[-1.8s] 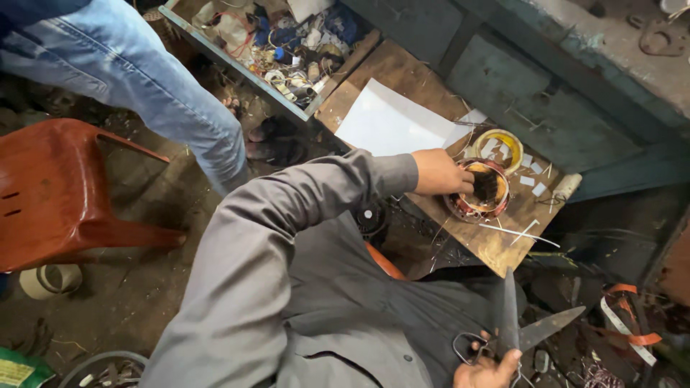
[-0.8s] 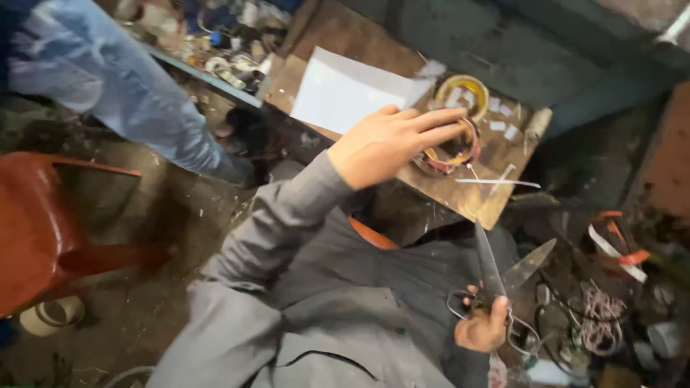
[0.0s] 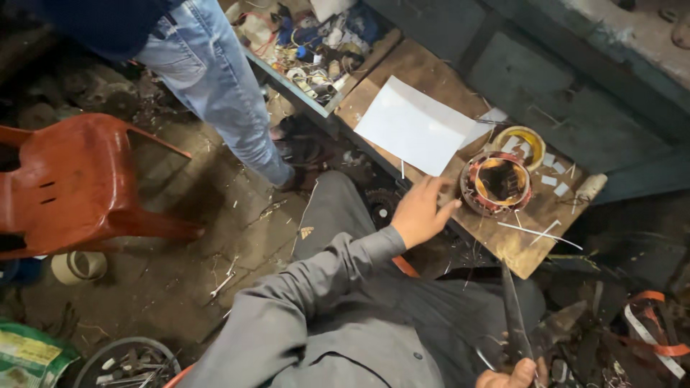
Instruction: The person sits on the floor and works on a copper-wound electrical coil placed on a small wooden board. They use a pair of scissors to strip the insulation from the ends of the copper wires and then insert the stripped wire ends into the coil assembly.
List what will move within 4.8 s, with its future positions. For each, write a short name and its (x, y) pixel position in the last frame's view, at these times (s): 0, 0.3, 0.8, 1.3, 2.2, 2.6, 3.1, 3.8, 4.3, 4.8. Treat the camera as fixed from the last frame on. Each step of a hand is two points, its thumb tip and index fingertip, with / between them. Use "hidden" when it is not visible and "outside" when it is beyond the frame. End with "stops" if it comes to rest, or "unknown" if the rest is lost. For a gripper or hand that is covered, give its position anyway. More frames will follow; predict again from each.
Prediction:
large metal scissors: (520, 343) (527, 354) (499, 339) (439, 269) (440, 242) (437, 239) (443, 226) (441, 245) (431, 242) (446, 228)
left hand: (458, 202)/(450, 184) (451, 203)/(458, 205) (413, 225)/(418, 226) (403, 235)/(408, 239) (391, 231)/(399, 235) (392, 230)/(400, 234) (394, 230)/(402, 234) (396, 232)/(404, 234) (401, 221)/(406, 221) (392, 192)/(391, 171)
right hand: (520, 356)/(519, 344) (511, 356)/(511, 342) (507, 344)/(507, 336) (435, 264)/(441, 260) (432, 235)/(434, 229) (432, 235)/(435, 229) (436, 227)/(440, 223) (433, 237)/(435, 231) (429, 236)/(433, 231) (443, 225)/(448, 221)

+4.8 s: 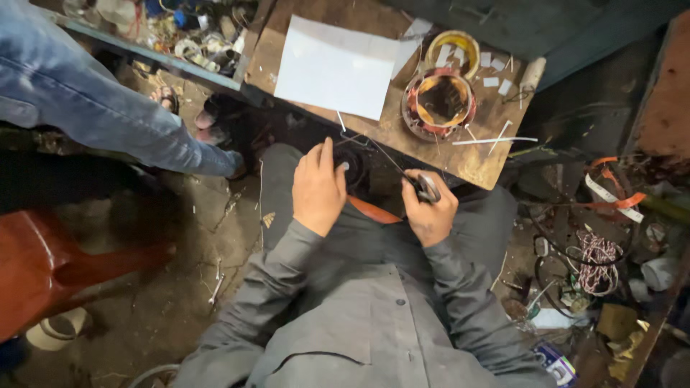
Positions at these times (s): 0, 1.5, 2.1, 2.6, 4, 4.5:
large metal scissors: (412, 180) (383, 198) (405, 196) (390, 208) (376, 201) (405, 201)
left hand: (343, 161)/(334, 137) (354, 193)/(359, 193) (356, 196)/(355, 192) (358, 196)/(365, 195) (345, 187)/(352, 190) (356, 184)/(348, 164)
right hand: (408, 178)/(412, 171) (385, 197)/(383, 185) (400, 194)/(401, 182) (393, 203)/(392, 189) (378, 200)/(376, 184) (403, 201)/(404, 190)

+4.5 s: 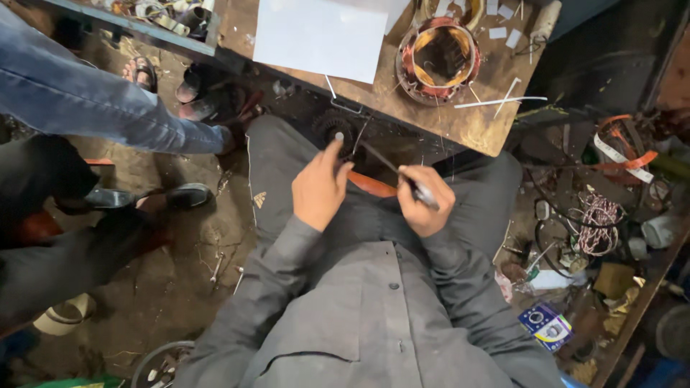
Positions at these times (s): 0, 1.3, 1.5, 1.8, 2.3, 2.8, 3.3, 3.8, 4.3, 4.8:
large metal scissors: (405, 179) (406, 144) (402, 154) (405, 151) (398, 170) (475, 243) (447, 207) (416, 184) (414, 192) (434, 186)
left hand: (352, 162)/(342, 141) (348, 139)/(372, 122) (349, 139)/(371, 123) (347, 141)/(371, 125) (349, 143)/(372, 128) (398, 160)/(414, 155) (388, 172)/(398, 155) (378, 177)/(387, 177) (378, 182)/(389, 181) (379, 184)/(389, 185)
right hand: (403, 179)/(405, 167) (402, 149)/(402, 137) (400, 157)/(398, 142) (400, 155)/(403, 141) (396, 169)/(393, 150) (461, 238)/(467, 229) (438, 205)/(444, 193) (417, 180)/(419, 171) (419, 182)/(418, 172) (426, 177)/(428, 169)

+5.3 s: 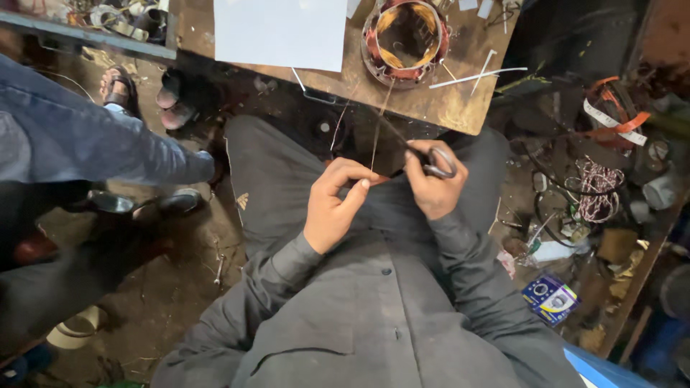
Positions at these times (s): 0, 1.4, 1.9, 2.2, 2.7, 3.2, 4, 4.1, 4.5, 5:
large metal scissors: (420, 156) (389, 180) (397, 180) (395, 179) (409, 161) (406, 154) (382, 181) (407, 167) (406, 170) (420, 211)
left hand: (365, 182)/(372, 176) (341, 171)/(347, 168) (349, 179)/(357, 176) (349, 182)/(356, 177) (352, 183)/(357, 181) (374, 171)/(376, 164) (338, 170)/(342, 166) (342, 173)/(348, 171) (350, 181)/(358, 178) (353, 185)/(359, 166)
right hand: (409, 161)/(411, 152) (386, 168)/(387, 158) (391, 167)/(391, 157) (393, 166)/(392, 157) (396, 166)/(396, 157) (401, 152)/(402, 142) (379, 173)/(378, 162) (386, 163)/(387, 154) (391, 166)/(393, 156) (404, 201)/(404, 193)

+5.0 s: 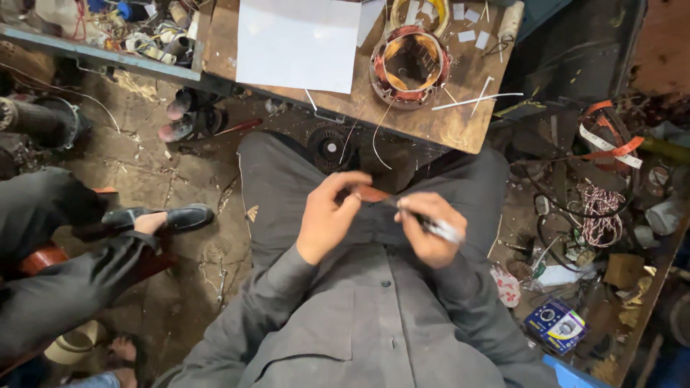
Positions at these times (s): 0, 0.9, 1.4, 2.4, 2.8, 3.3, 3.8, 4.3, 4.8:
large metal scissors: (420, 219) (385, 176) (388, 184) (472, 238) (471, 232) (474, 232) (472, 228) (490, 226) (472, 209)
copper-wound stator coil: (410, 67) (410, 67) (410, 67) (410, 67) (411, 61) (422, 72) (420, 63) (406, 81) (406, 81)
left hand: (356, 192)/(362, 175) (343, 146)/(366, 130) (350, 154)/(371, 136) (406, 131)/(429, 90) (408, 104)/(412, 89) (378, 81)/(418, 54) (465, 89)/(473, 40) (312, 100)/(361, 63) (354, 112)/(386, 94)
right hand: (405, 209)/(405, 201) (389, 174)/(390, 157) (392, 177)/(392, 164) (478, 216)/(475, 215) (476, 209)/(474, 209) (479, 209)/(476, 208) (478, 207)/(476, 208) (501, 210)/(494, 206) (486, 191)/(482, 190)

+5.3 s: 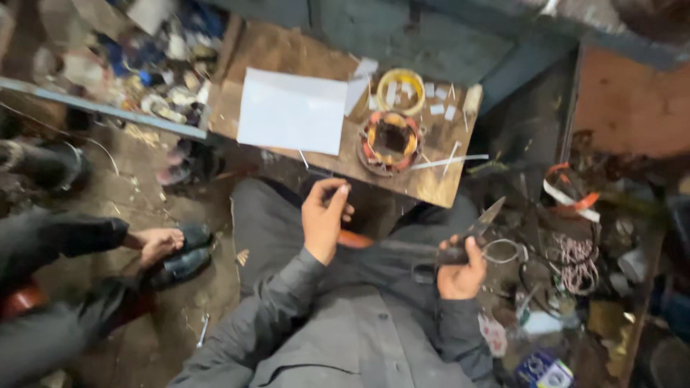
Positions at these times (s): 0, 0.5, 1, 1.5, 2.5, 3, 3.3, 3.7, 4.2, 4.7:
large metal scissors: (458, 253) (419, 231) (408, 231) (412, 215) (368, 227) (386, 207) (388, 211) (363, 235) (395, 214) (388, 205)
left hand: (343, 188)/(343, 183) (364, 178)/(356, 163) (346, 200)/(354, 201) (338, 209)/(346, 204) (335, 225)/(342, 224) (340, 234)/(347, 232) (340, 236)/(347, 235) (339, 236)/(346, 234) (343, 238)/(347, 233) (305, 194)/(299, 173)
right hand: (470, 240)/(473, 235) (416, 234)/(415, 230) (407, 229)/(404, 226) (405, 210)/(406, 209) (367, 220)/(367, 213) (375, 212)/(379, 208) (372, 220)/(374, 214) (368, 229)/(368, 221) (384, 211)/(387, 204) (380, 202)/(382, 196)

